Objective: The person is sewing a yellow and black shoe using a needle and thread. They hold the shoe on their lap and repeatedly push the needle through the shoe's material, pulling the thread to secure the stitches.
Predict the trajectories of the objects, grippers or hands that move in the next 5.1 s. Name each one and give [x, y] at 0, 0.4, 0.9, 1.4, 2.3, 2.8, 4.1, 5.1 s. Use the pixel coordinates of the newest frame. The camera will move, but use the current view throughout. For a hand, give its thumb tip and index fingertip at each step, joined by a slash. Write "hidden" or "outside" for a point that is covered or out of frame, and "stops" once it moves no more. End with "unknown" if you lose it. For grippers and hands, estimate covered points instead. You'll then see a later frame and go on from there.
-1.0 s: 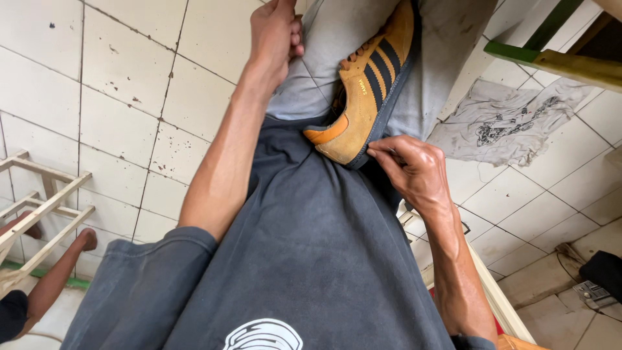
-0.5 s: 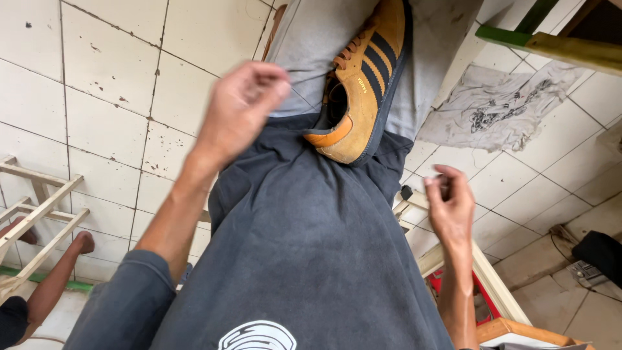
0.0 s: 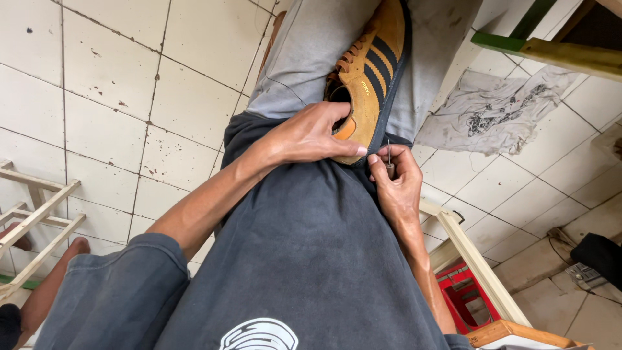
stitching awl needle: [390, 165] [439, 192] [378, 174] [372, 170] [376, 167] [373, 167] [376, 166] [381, 169]
left hand: [363, 152]/[343, 137] [350, 176]/[336, 152] [342, 169]/[326, 152] [343, 168]/[329, 152] [342, 174]/[327, 149] [340, 171]/[325, 153] [346, 169]/[328, 152] [343, 165]/[328, 148]
right hand: [374, 158]/[380, 152] [423, 187]/[433, 171] [379, 190]/[376, 171] [377, 184]/[371, 168] [381, 183]/[376, 170] [382, 179]/[376, 168] [378, 175]/[377, 171] [370, 164]/[368, 156]

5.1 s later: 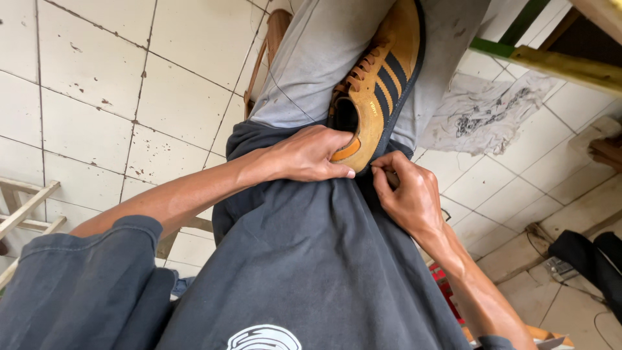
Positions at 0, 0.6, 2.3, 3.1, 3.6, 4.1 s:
yellow sneaker with black stripes: [381, 89] [380, 92] [380, 109] [381, 96] [394, 98] [389, 95]
thin black thread: [289, 98] [321, 88] [290, 73] [306, 88] [318, 99] hidden
left hand: [353, 173]/[337, 155] [322, 135]/[314, 124] [348, 150]/[354, 159] [357, 149]/[358, 150] [339, 147]/[334, 151] [372, 152]/[336, 158]
right hand: [378, 171]/[376, 163] [390, 173]/[390, 170] [387, 165]/[397, 176] [384, 179]/[390, 170] [380, 178]/[390, 168] [374, 179]/[381, 184]

